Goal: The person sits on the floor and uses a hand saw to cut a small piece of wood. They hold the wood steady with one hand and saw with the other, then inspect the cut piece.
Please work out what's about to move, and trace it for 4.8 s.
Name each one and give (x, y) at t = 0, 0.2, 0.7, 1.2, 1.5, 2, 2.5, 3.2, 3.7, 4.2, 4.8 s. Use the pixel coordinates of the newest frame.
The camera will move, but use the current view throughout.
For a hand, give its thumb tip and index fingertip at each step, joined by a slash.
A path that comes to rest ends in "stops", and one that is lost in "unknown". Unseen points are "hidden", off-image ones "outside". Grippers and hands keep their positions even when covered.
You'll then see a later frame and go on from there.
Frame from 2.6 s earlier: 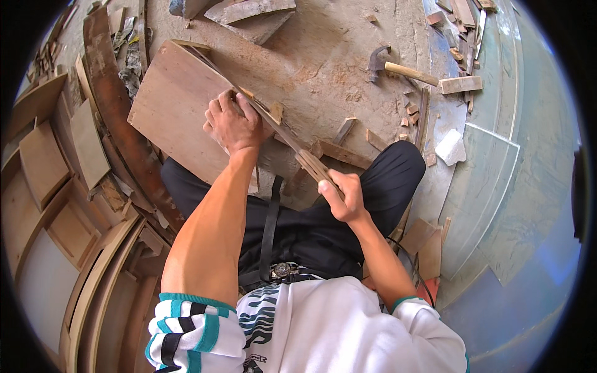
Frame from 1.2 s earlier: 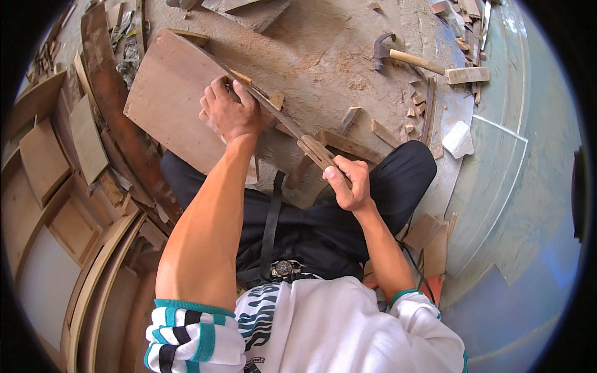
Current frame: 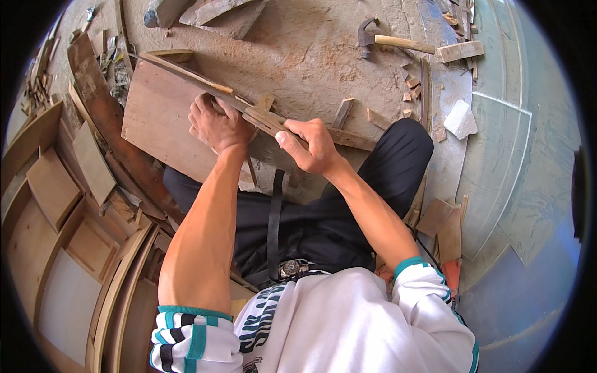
hand saw with wooden handle: (233, 103) (238, 107) (230, 103) (226, 99) (230, 101) (243, 109) (228, 96) (239, 107) (226, 95) (250, 115) (248, 108)
right hand: (282, 137)/(294, 144) (288, 144)/(305, 151) (279, 140)/(294, 145) (274, 133)/(291, 141) (277, 135)/(292, 143) (286, 141)/(300, 149) (277, 135)/(291, 144) (287, 147)/(303, 155) (273, 130)/(289, 139) (295, 152)/(312, 159) (295, 143)/(308, 152)

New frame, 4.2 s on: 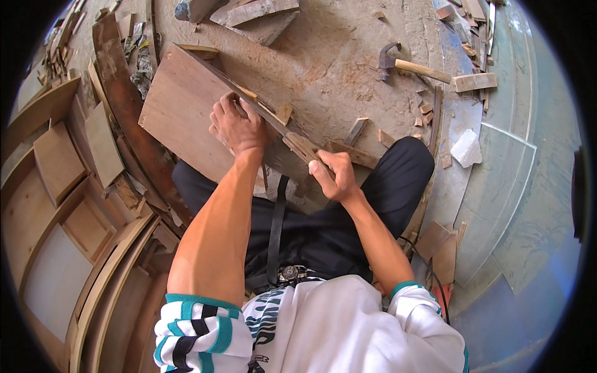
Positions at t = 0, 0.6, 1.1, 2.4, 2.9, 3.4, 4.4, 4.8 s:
hand saw with wooden handle: (272, 121) (271, 115) (249, 93) (250, 92) (287, 112) (314, 96) (298, 98) (297, 109)
left hand: (244, 98)/(235, 94) (248, 99)/(239, 94) (251, 99)/(242, 93) (250, 95)/(242, 91) (250, 91)/(243, 88) (265, 85)/(244, 73) (258, 73)/(246, 55) (259, 76)/(247, 49)
right hand: (311, 163)/(325, 172) (312, 155)/(322, 165) (286, 134)/(298, 143) (288, 134)/(294, 146) (316, 149)/(312, 164) (336, 140)/(335, 154) (328, 138)/(328, 145) (324, 149)/(326, 154)

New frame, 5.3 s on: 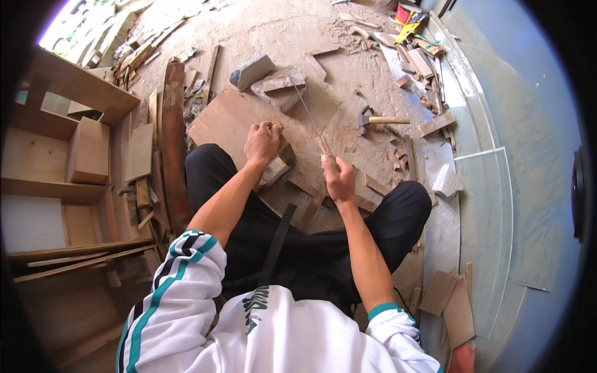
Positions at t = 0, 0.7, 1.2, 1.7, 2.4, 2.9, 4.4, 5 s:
hand saw with wooden handle: (314, 129) (295, 146) (294, 148) (302, 142) (293, 144) (294, 148) (291, 154) (290, 146)
left hand: (276, 127)/(270, 125) (274, 117)/(270, 124) (277, 124)/(273, 127) (259, 120)/(255, 108) (281, 129)/(274, 121) (278, 129)/(271, 125) (277, 133)/(271, 133) (277, 131)/(272, 131)
right hand: (324, 155)/(331, 174) (306, 172)/(299, 181) (303, 181)/(302, 192) (314, 173)/(307, 184) (307, 177)/(303, 189) (309, 181)/(308, 195) (310, 186)/(309, 199) (306, 178)/(305, 192)

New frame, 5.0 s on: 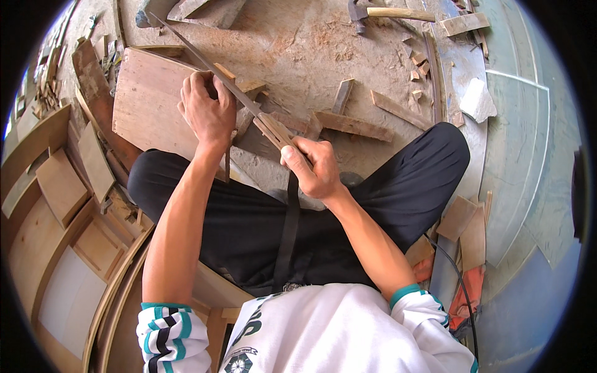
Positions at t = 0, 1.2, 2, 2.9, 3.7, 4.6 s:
hand saw with wooden handle: (245, 101) (245, 102) (233, 91) (247, 107) (242, 101) (244, 97)
right hand: (285, 151)/(289, 163) (285, 150)/(290, 163) (270, 140)/(281, 151) (281, 151)/(286, 163) (282, 150)/(288, 160) (282, 145)/(286, 156)

